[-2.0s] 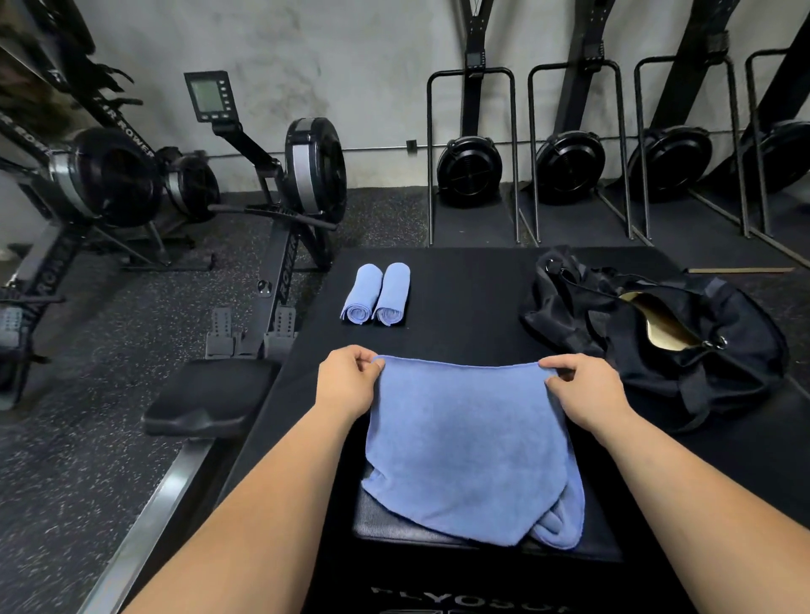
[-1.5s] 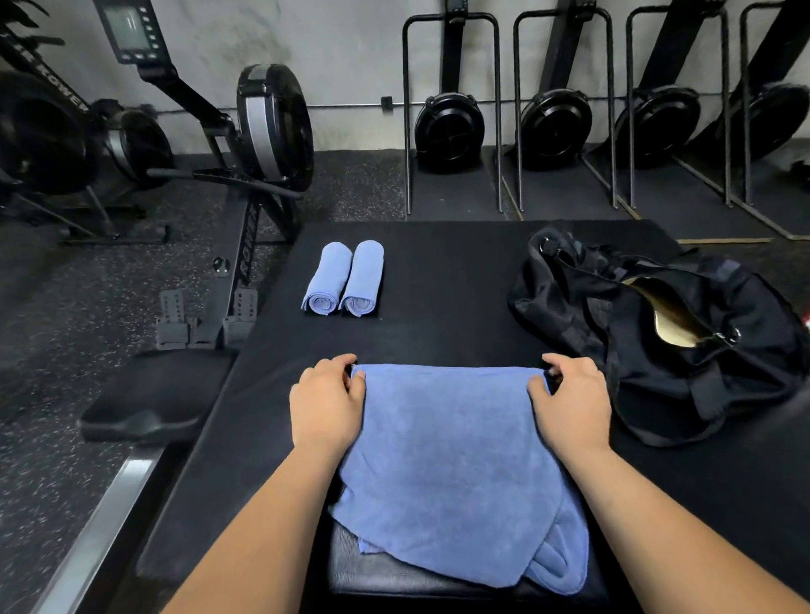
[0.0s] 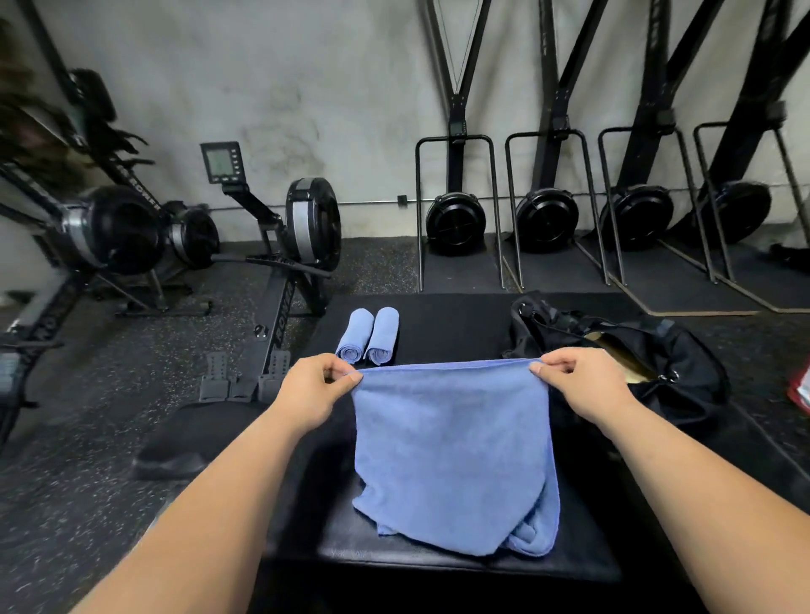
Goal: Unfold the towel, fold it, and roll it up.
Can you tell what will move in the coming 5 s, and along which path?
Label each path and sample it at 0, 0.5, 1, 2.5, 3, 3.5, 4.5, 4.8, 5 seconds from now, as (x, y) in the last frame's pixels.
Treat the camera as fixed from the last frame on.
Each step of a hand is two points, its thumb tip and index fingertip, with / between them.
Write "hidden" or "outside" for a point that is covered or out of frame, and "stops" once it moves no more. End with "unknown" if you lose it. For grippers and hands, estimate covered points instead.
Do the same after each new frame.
blue microfiber towel: (453, 453) (451, 349) (460, 387) (459, 499) (448, 469) (447, 467) (449, 477) stops
left hand: (358, 378)/(353, 381) (325, 288)/(323, 287) (310, 280)/(301, 285) (349, 398)/(351, 411) (425, 444)/(402, 411) (421, 466)/(410, 435) (354, 555)/(358, 516) (360, 548)/(369, 517) (342, 537)/(356, 518)
right hand: (531, 369)/(537, 371) (579, 280)/(586, 281) (596, 253)/(603, 259) (550, 390)/(547, 397) (467, 440)/(489, 410) (491, 464)/(487, 440) (543, 556)/(554, 548) (549, 559)/(553, 558) (563, 552)/(565, 558)

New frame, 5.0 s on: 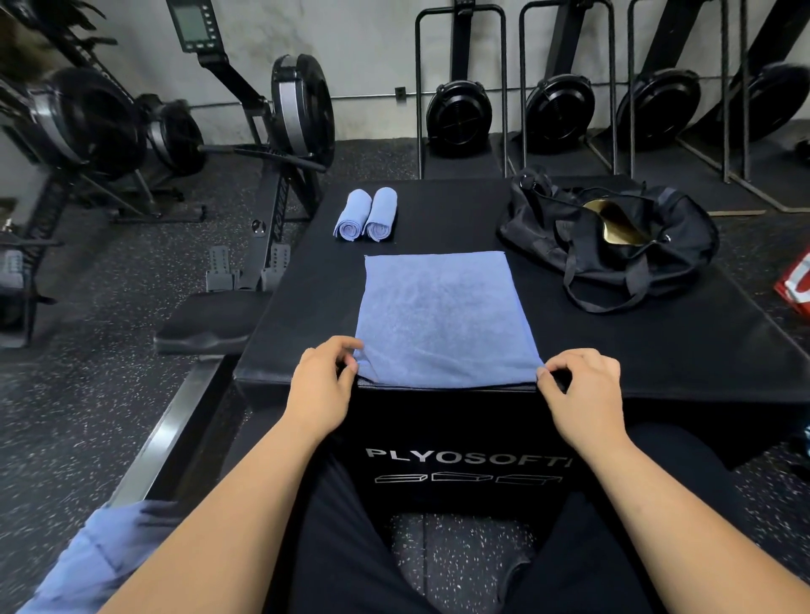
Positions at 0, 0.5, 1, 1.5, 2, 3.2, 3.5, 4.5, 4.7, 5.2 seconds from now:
blue microfiber towel: (444, 319) (445, 319) (443, 322) (443, 324) (444, 322) (439, 314) (437, 301) (433, 298) stops
left hand: (350, 366)/(362, 350) (365, 384)/(366, 348) (357, 371)/(349, 344) (357, 391)/(362, 377) (348, 394)/(362, 385) (337, 318)/(335, 315) (336, 288)/(349, 283) (369, 296)/(364, 278) (370, 297)/(365, 276) (413, 298)/(391, 273)
right hand: (541, 374)/(543, 377) (539, 372)/(542, 354) (542, 377)/(532, 371) (547, 387)/(538, 382) (522, 399)/(524, 376) (543, 311)/(543, 303) (527, 279)/(511, 268) (502, 287)/(498, 266) (495, 282)/(500, 264) (467, 285)/(471, 265)

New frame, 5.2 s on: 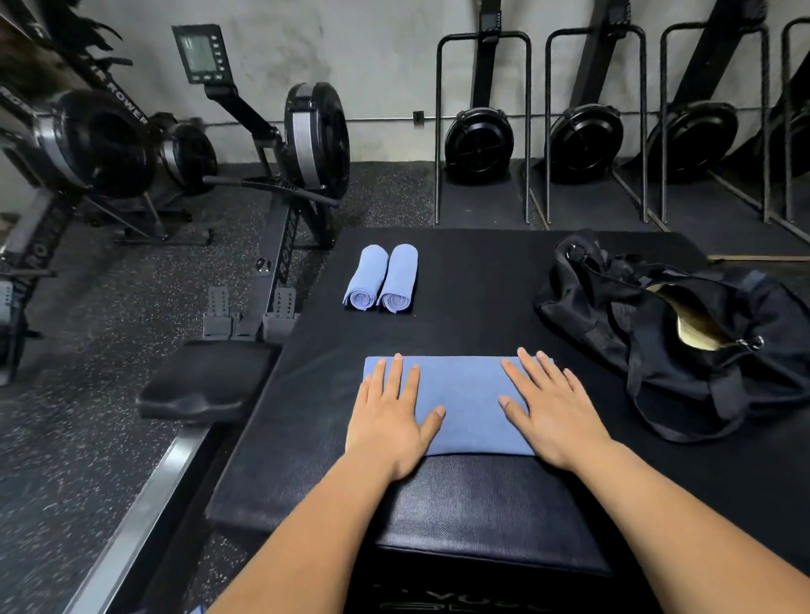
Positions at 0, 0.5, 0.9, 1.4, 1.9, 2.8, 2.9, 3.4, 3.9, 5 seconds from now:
blue microfiber towel: (459, 404) (458, 414) (479, 424) (470, 426) (481, 424) (482, 449) (484, 458) (488, 473) (492, 476) (485, 477)
left hand: (438, 407)/(411, 365) (408, 425)/(390, 381) (410, 449)/(406, 407) (408, 444)/(404, 402) (437, 481)/(442, 430) (441, 569)/(440, 520) (439, 570)/(439, 532) (429, 554)/(433, 541) (434, 538)/(438, 538) (427, 524)/(435, 519)
right hand: (507, 396)/(509, 359) (514, 413)/(525, 375) (493, 449)/(481, 410) (460, 433)/(461, 399) (463, 441)/(476, 409) (538, 568)/(536, 510) (540, 577)/(539, 528) (559, 574)/(553, 558) (550, 554)/(551, 536) (556, 523)/(545, 518)

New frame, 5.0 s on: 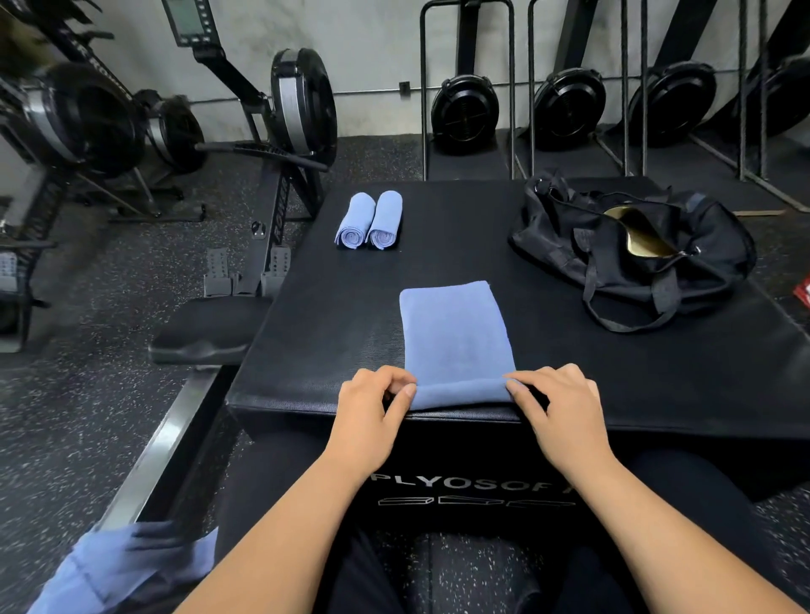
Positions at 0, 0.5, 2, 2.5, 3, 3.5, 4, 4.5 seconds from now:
blue microfiber towel: (457, 352) (457, 350) (458, 356) (462, 366) (461, 360) (460, 373) (460, 373) (466, 380)
left hand: (410, 389)/(417, 385) (405, 394)/(423, 395) (422, 407)/(423, 377) (414, 387)/(416, 386) (420, 393)/(417, 370) (414, 385)/(414, 370) (407, 382)/(418, 376) (413, 386)/(411, 365)
right hand: (514, 381)/(507, 383) (513, 383)/(506, 383) (507, 402)/(501, 372) (511, 384)/(511, 381) (511, 391)/(505, 367) (515, 380)/(512, 366) stops

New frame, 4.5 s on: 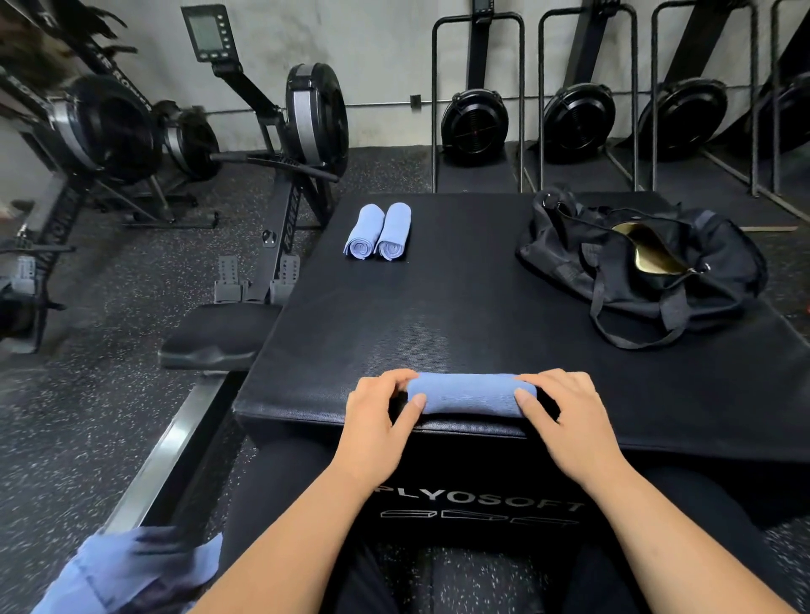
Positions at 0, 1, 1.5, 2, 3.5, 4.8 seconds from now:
blue microfiber towel: (471, 394) (458, 358) (452, 331) (438, 291) (416, 222) (417, 224)
left hand: (418, 398)/(417, 377) (456, 378)/(443, 344) (446, 360)/(437, 325) (412, 327)/(403, 302) (396, 296)/(378, 277) (374, 297)/(356, 280)
right hand: (522, 390)/(515, 383) (478, 392)/(485, 361) (453, 378)/(457, 346) (433, 328)/(443, 303) (417, 244)/(424, 225) (396, 273)/(398, 240)

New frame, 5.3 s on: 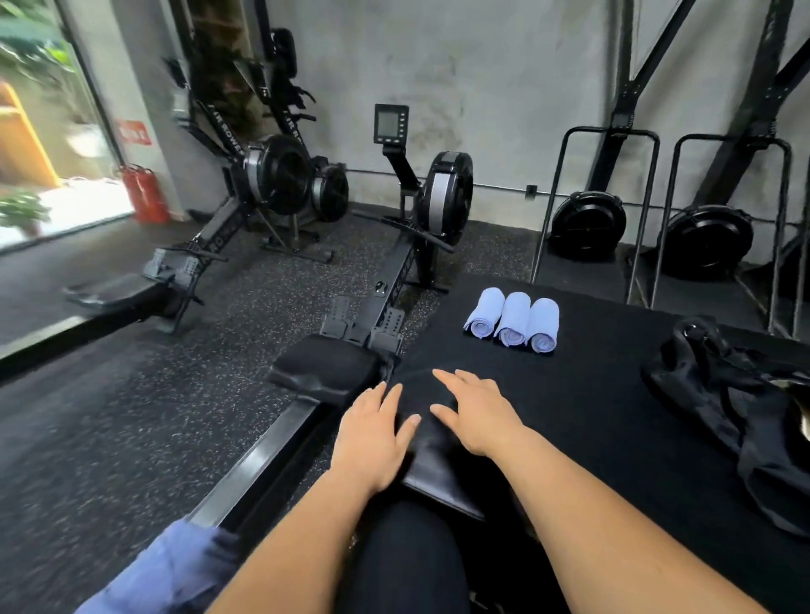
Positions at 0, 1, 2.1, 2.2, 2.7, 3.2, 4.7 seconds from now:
blue microfiber towel: (171, 572) (171, 572) (171, 572) (66, 580) (55, 570) outside (469, 386)
left hand: (414, 414)/(394, 381) (218, 590)/(195, 567) (184, 601)/(154, 590) (172, 603)/(146, 589) (96, 592)/(115, 549) (86, 530)/(98, 498) (443, 289)/(452, 283)
right hand: (433, 403)/(436, 367) (225, 567)/(227, 524) (178, 592)/(179, 558) (178, 589)/(181, 556) (195, 569)/(196, 537) (156, 521)/(145, 484) (579, 292)/(562, 275)

